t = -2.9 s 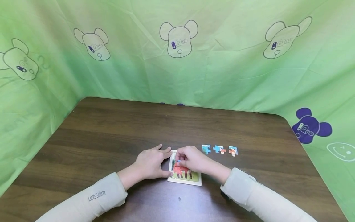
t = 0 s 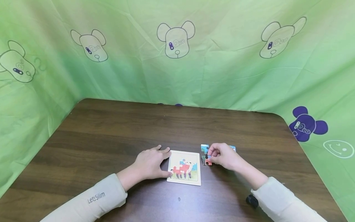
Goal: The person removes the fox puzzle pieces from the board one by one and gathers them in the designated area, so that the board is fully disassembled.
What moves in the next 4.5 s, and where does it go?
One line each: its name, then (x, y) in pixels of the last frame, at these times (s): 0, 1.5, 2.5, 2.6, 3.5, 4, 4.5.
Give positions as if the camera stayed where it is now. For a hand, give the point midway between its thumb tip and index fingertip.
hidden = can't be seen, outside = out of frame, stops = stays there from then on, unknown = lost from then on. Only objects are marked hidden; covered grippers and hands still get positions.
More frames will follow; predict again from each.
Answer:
red and blue fox body puzzle piece: (184, 166) (184, 166) (185, 166) (184, 166) (189, 167) (196, 166) (207, 165)
right hand: (218, 159) (196, 164) (194, 162) (194, 162) (199, 162) (207, 161) (216, 160)

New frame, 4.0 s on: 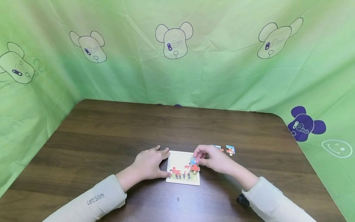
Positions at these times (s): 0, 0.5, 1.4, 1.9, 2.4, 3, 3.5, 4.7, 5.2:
red and blue fox body puzzle piece: (195, 166) (205, 165) (220, 164) stops
right hand: (205, 161) (215, 160) (229, 158) (230, 157) (228, 156) (204, 163) (200, 168) (203, 163) (206, 164)

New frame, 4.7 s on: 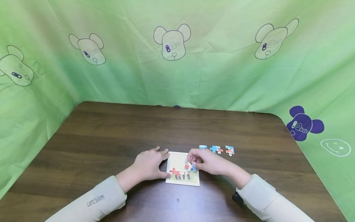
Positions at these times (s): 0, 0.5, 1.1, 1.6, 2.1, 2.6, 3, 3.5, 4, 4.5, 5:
white and blue fox face puzzle piece: (191, 166) (195, 167) (206, 166) (222, 164) (232, 164) (236, 164) (235, 164) stops
right hand: (202, 164) (205, 164) (215, 163) (230, 161) (241, 160) (244, 161) (244, 162) (239, 158) (206, 159) (188, 169) (186, 172)

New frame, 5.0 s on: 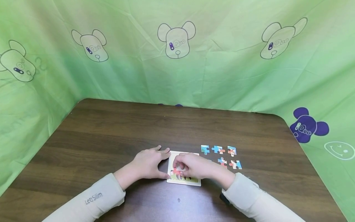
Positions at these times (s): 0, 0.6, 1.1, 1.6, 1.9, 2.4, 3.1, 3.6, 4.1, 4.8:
red and green fox tail puzzle piece: (175, 175) (176, 174) (176, 174) (184, 174) (193, 174) (206, 174) (211, 178) stops
right hand: (188, 172) (187, 171) (186, 170) (195, 170) (203, 171) (217, 171) (220, 174) (221, 172) (206, 169) (198, 175)

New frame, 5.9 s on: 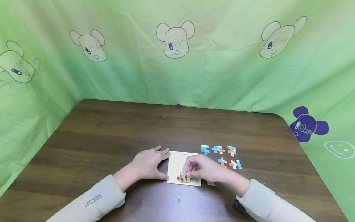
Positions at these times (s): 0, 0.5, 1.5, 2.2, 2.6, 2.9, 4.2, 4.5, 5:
fox legs puzzle piece: (185, 177) (192, 176) (219, 176) (227, 181) stops
right hand: (198, 175) (204, 172) (231, 173) (240, 179) (239, 179) (235, 176) (202, 178) (202, 178) (203, 174)

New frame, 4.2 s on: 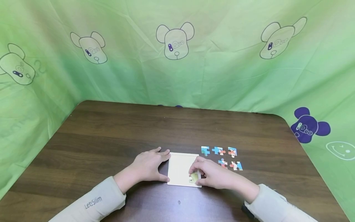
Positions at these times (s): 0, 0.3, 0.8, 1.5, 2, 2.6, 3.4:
green grass corner puzzle piece: (194, 178) (194, 178) (194, 178) (203, 176) (216, 176) (234, 177) (244, 184)
right hand: (202, 179) (202, 179) (203, 175) (212, 173) (225, 173) (242, 173) (250, 180)

